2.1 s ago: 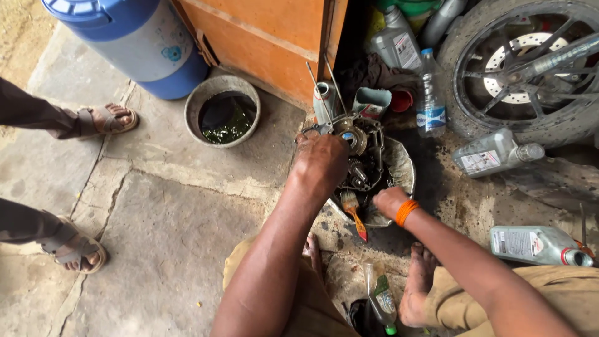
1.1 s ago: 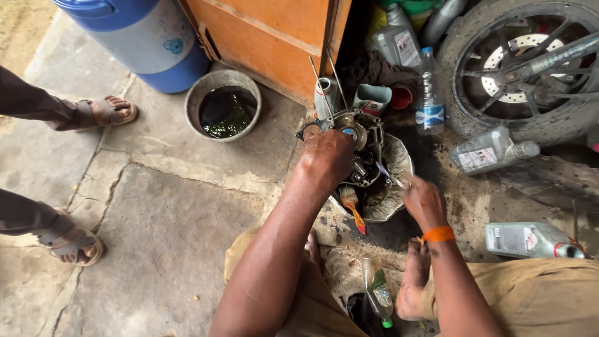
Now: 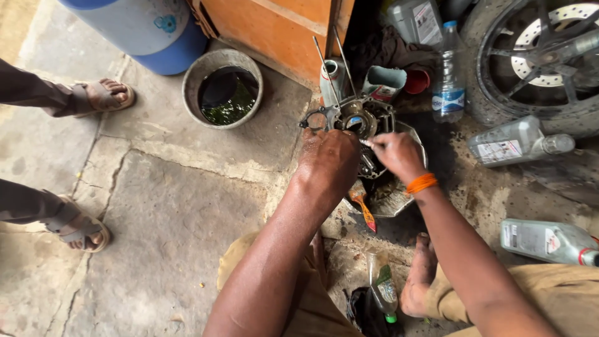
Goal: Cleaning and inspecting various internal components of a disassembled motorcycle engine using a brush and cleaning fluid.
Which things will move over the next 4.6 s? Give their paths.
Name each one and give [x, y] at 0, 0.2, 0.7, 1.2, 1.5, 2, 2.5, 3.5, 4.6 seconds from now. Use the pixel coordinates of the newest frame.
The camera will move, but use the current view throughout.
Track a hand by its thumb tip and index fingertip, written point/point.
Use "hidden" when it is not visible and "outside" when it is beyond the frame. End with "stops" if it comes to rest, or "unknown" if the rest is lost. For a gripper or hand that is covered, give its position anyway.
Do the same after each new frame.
blue and white toothbrush: [364, 141] [396, 156] [366, 148] [385, 158] [377, 144] [393, 120] [381, 107] hidden [424, 184]
left hand: [346, 156]/[345, 157] [337, 152]/[334, 150] [348, 156]/[341, 149] [345, 153]/[339, 145] [360, 162]/[349, 148] [356, 160]/[347, 145] [348, 157]/[342, 150] [352, 159]/[346, 142] [379, 193]/[367, 180]
right hand: [372, 145]/[373, 144] [405, 156]/[408, 156] [377, 153]/[380, 151] [400, 165]/[400, 164] [391, 156]/[386, 164] [408, 129]/[400, 130] [393, 115]/[395, 122] [416, 112]/[420, 111] [441, 177]/[439, 178]

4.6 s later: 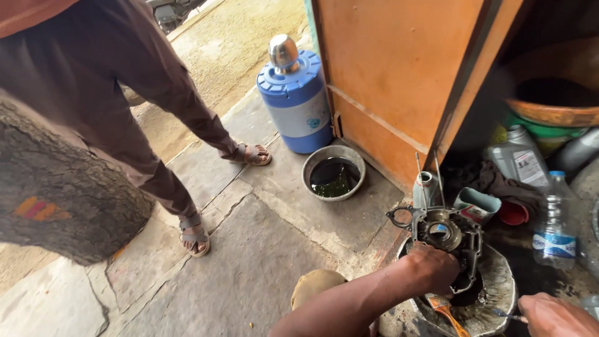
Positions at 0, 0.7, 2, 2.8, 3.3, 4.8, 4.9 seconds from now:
blue and white toothbrush: [511, 316] [504, 253] [486, 228] [464, 225] [461, 225] [487, 252] [498, 258]
left hand: [452, 296]/[441, 279] [442, 288]/[438, 270] outside/[465, 315] outside/[469, 318] outside/[466, 317] outside/[470, 321] outside/[465, 316]
right hand: [534, 316]/[531, 316] [529, 272]/[528, 281] [522, 231]/[533, 243] [501, 240]/[500, 248] [491, 237]/[495, 246] [490, 263]/[491, 261] [506, 271]/[507, 273]

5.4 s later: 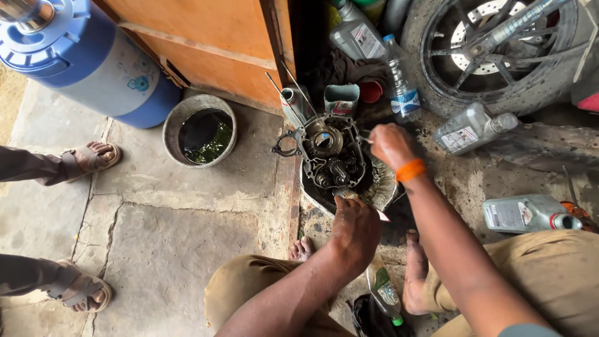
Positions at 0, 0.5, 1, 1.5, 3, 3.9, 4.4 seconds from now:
paintbrush with orange-red handle: [350, 197] [350, 197] [350, 197] [350, 197] [350, 197] [348, 189] [368, 134]
blue and white toothbrush: [366, 139] [361, 142] [363, 142] [369, 141] [379, 190] stops
left hand: [364, 244]/[362, 208] [364, 234]/[361, 208] [364, 240]/[364, 212] [370, 245]/[365, 214] [335, 206]/[329, 164] [170, 101]/[229, 72] [226, 93]/[257, 74]
right hand: [379, 143]/[373, 144] [367, 140]/[363, 139] [372, 139]/[368, 142] [384, 141]/[379, 146] [353, 241]/[354, 235] [343, 189]/[349, 190] [366, 133]/[367, 133]

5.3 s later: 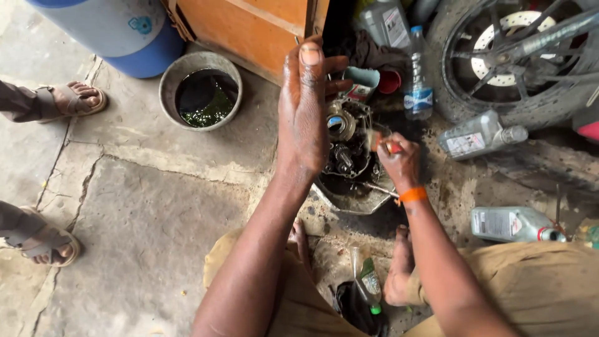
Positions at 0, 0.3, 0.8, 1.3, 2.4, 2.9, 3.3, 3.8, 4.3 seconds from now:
paintbrush with orange-red handle: [385, 144] [375, 146] [376, 156] [377, 158] [358, 171] [370, 159] [380, 132] [363, 154] [364, 161]
left hand: [308, 55]/[320, 37] [311, 59]/[325, 42] [314, 62]/[318, 43] [321, 63]/[319, 41] [332, 54]/[313, 38] [328, 64]/[306, 36] [329, 60]/[305, 38] [333, 68]/[307, 36] [338, 71]/[316, 43]
right hand: [382, 140]/[385, 143] [367, 143]/[369, 147] [369, 153]/[372, 157] [369, 154]/[373, 159] [354, 162]/[362, 155] [374, 149]/[376, 151] [381, 122]/[382, 124] [368, 142]/[371, 139] [364, 151]/[366, 151]

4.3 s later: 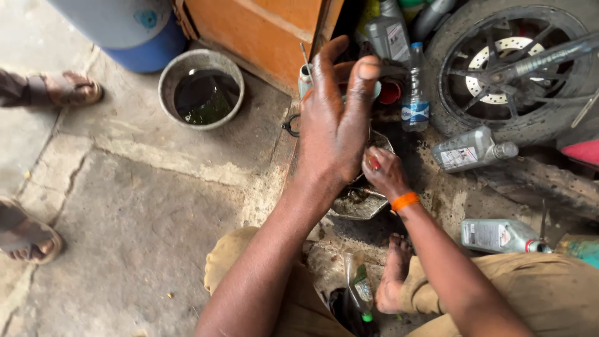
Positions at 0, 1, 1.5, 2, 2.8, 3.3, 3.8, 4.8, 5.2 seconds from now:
paintbrush with orange-red handle: [373, 162] [373, 161] [379, 171] [377, 176] [372, 185] [378, 181] [355, 203] [362, 198] [361, 191]
left hand: [370, 67]/[343, 43] [378, 78]/[357, 58] [382, 73]/[362, 50] [382, 69]/[357, 44] [373, 65]/[345, 49] [376, 69]/[346, 45] [380, 68]/[359, 48] [380, 65]/[351, 47] [392, 58]/[364, 44]
right hand: [365, 157]/[366, 157] [370, 161]/[369, 159] [372, 169]/[374, 175] [380, 183]/[378, 174] [365, 178]/[365, 173] [371, 176]/[372, 175] [353, 203]/[356, 198] [360, 207]/[362, 195] [363, 206]/[370, 198]

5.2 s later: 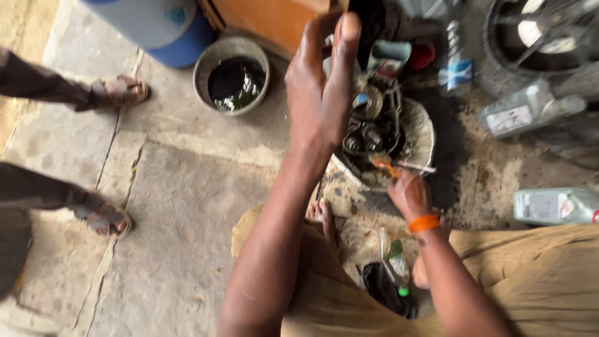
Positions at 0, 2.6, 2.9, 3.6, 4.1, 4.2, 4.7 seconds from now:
paintbrush with orange-red handle: [387, 167] hidden [395, 184] [384, 173] [376, 166] [380, 167] [392, 167]
engine crankcase with long studs: [371, 117] [371, 117] [371, 117] [354, 117] [356, 119] [356, 119] [354, 127]
left hand: [349, 27]/[336, 14] [291, 52]/[285, 38] [321, 70]/[316, 54] [329, 97]/[322, 78] [334, 107]/[327, 81] [330, 103]/[328, 82] [325, 134]/[308, 109]

